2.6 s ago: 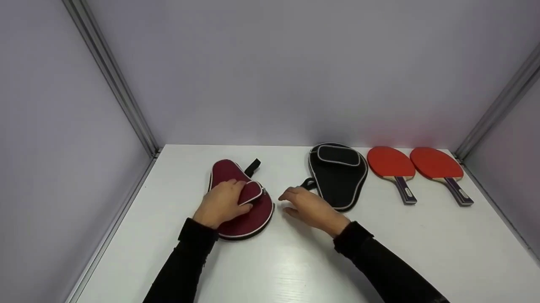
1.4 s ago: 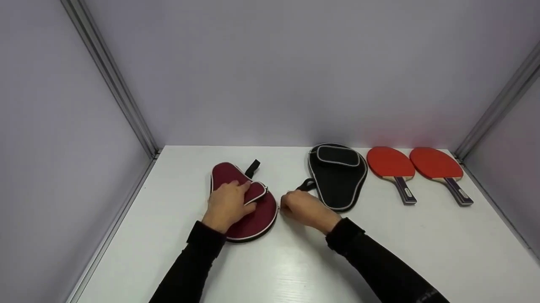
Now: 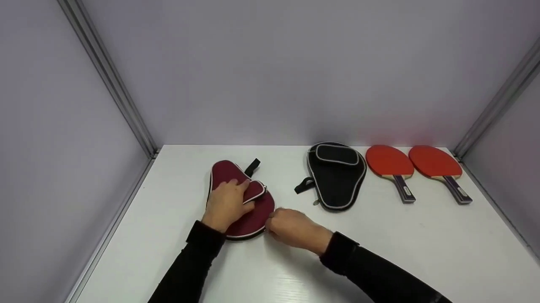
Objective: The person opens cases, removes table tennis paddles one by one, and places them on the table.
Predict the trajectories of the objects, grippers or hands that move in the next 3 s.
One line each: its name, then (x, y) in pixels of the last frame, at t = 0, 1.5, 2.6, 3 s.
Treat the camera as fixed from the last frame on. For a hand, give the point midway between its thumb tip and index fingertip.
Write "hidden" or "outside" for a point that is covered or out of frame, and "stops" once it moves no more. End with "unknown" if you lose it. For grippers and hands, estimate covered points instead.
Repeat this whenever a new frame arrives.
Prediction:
maroon paddle case with black lining: (240, 201) (251, 201) stops
left hand: (252, 191) (255, 191) (245, 202) (245, 201)
right hand: (274, 229) (301, 194) stops

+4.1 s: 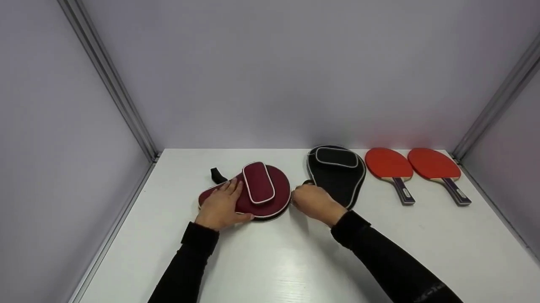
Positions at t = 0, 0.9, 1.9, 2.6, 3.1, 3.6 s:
maroon paddle case with black lining: (250, 194) (249, 193) (253, 191) (261, 195) (266, 203) (267, 203)
left hand: (247, 198) (248, 196) (250, 200) (263, 211) (275, 223) (276, 221)
right hand: (297, 199) (284, 215) (289, 204) (300, 190) (304, 189) (306, 191)

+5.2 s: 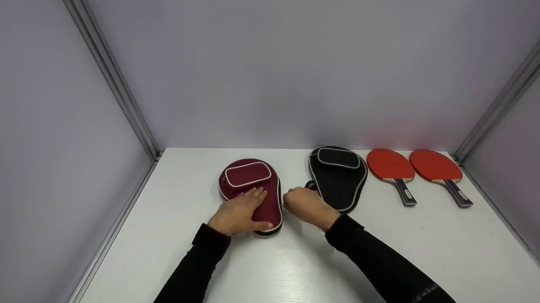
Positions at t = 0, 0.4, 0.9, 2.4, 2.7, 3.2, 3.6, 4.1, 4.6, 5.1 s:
maroon paddle case with black lining: (253, 194) (253, 194) (253, 194) (247, 200) (246, 201) (246, 201) (246, 201) (246, 201) (249, 201) (261, 206)
right hand: (290, 204) (292, 209) (292, 219) (302, 209) (302, 208) (303, 215) (297, 222) (286, 228) (294, 216) (309, 214)

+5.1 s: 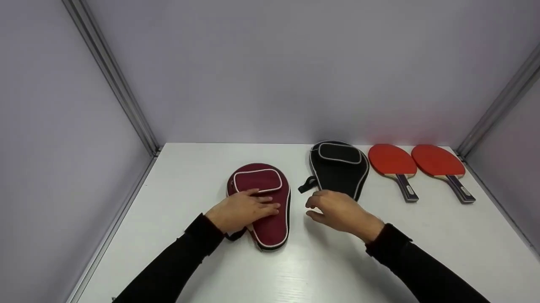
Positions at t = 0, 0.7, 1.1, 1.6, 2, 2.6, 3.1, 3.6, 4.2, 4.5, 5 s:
maroon paddle case with black lining: (262, 202) (263, 203) (268, 202) (270, 198) (265, 194) (260, 195) (250, 195) (245, 197) stops
left hand: (265, 216) (281, 222) (276, 222) (274, 216) (266, 205) (256, 205) (238, 203) (232, 203) (237, 201) stops
right hand: (309, 210) (310, 213) (307, 216) (300, 217) (298, 217) (299, 215) (298, 215) (298, 215) (294, 217) (289, 213) (274, 217)

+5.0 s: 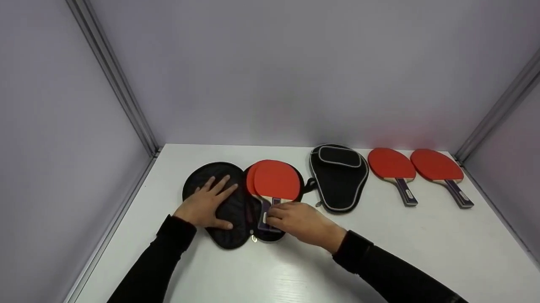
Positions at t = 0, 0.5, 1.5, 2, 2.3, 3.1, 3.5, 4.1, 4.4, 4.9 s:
red table tennis paddle: (277, 187) (277, 187) (285, 171) (290, 167) (296, 166) (335, 165) (360, 168) (402, 176) (424, 181) (447, 195)
right hand: (274, 219) (273, 218) (292, 186) (310, 174) (315, 175) (359, 181) (386, 188) (429, 201) (451, 208) (474, 220)

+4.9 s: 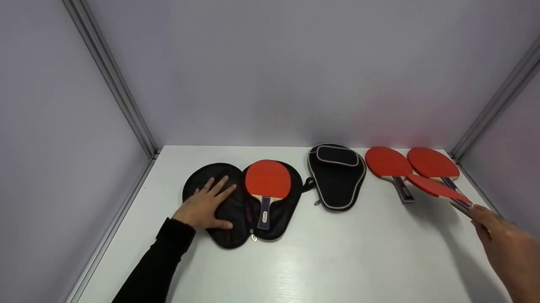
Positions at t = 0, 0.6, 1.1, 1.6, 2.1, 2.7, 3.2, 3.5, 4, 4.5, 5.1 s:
red table tennis paddle: (442, 192) (444, 198) (445, 200) (438, 203) stops
right hand: (470, 216) (468, 221) (465, 227) (454, 239) (456, 246) (452, 249) (415, 225) (393, 217) (357, 207) (329, 204) (295, 210)

